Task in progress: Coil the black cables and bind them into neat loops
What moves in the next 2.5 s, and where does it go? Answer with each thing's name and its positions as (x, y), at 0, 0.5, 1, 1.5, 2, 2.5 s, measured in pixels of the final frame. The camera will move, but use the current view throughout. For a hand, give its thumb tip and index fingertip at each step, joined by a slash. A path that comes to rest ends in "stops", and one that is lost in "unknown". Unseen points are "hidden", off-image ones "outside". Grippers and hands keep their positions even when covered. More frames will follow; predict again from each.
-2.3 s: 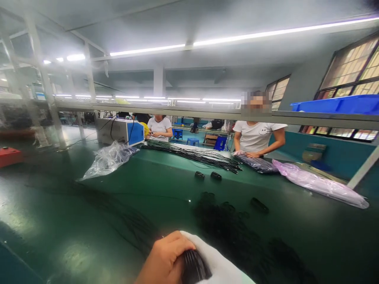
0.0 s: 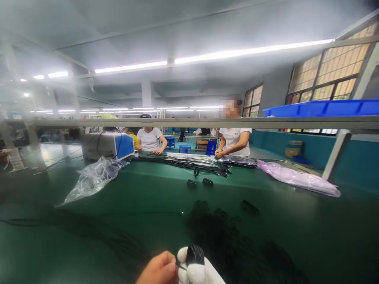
black cable: (195, 257) (193, 262) (182, 279) (198, 273) (187, 278) (182, 273)

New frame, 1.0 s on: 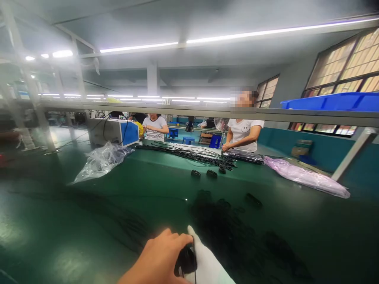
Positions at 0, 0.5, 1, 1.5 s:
black cable: (187, 259) (205, 255) (194, 258) (188, 253)
left hand: outside/(192, 248) (183, 251)/(182, 257) (181, 249)/(201, 243) (178, 244)/(186, 228)
right hand: (170, 266)/(173, 234) (189, 275)/(187, 247) (198, 254)/(182, 250) (194, 238)/(174, 245)

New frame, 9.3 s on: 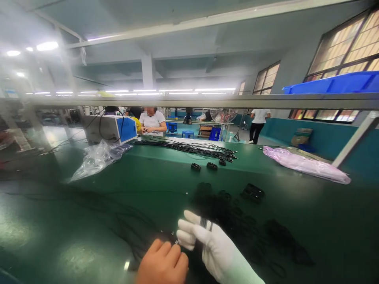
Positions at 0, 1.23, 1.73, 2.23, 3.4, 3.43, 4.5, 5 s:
black cable: (202, 234) (194, 269) (199, 262) (191, 255) (185, 262) (186, 261) (218, 220) (211, 225)

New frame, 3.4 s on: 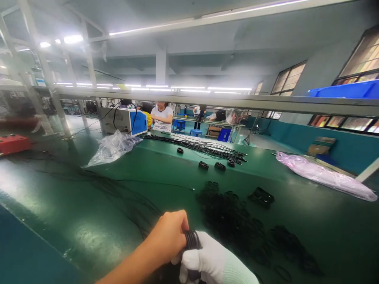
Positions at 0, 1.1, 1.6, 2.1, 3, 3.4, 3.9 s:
black cable: (192, 250) (228, 217) (221, 222) (208, 227) (214, 236) (210, 230) (197, 239)
left hand: (182, 238)/(186, 235) (193, 215)/(191, 218) (199, 220)/(192, 226) (180, 256)/(193, 245) (194, 231)/(192, 234) (189, 208)/(194, 206) (186, 218)/(196, 212)
right hand: (183, 259)/(176, 260) (216, 209)/(216, 206) (207, 218)/(203, 214) unknown

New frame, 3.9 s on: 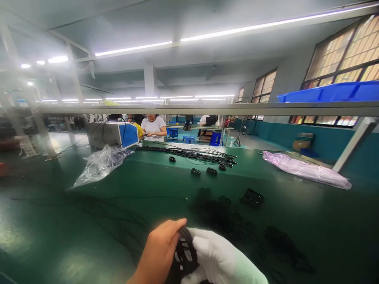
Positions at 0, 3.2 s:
black cable: (185, 252) (277, 210)
left hand: (176, 231)/(187, 223) (137, 213)/(146, 196)
right hand: (191, 250)/(175, 242) (175, 257)/(167, 262)

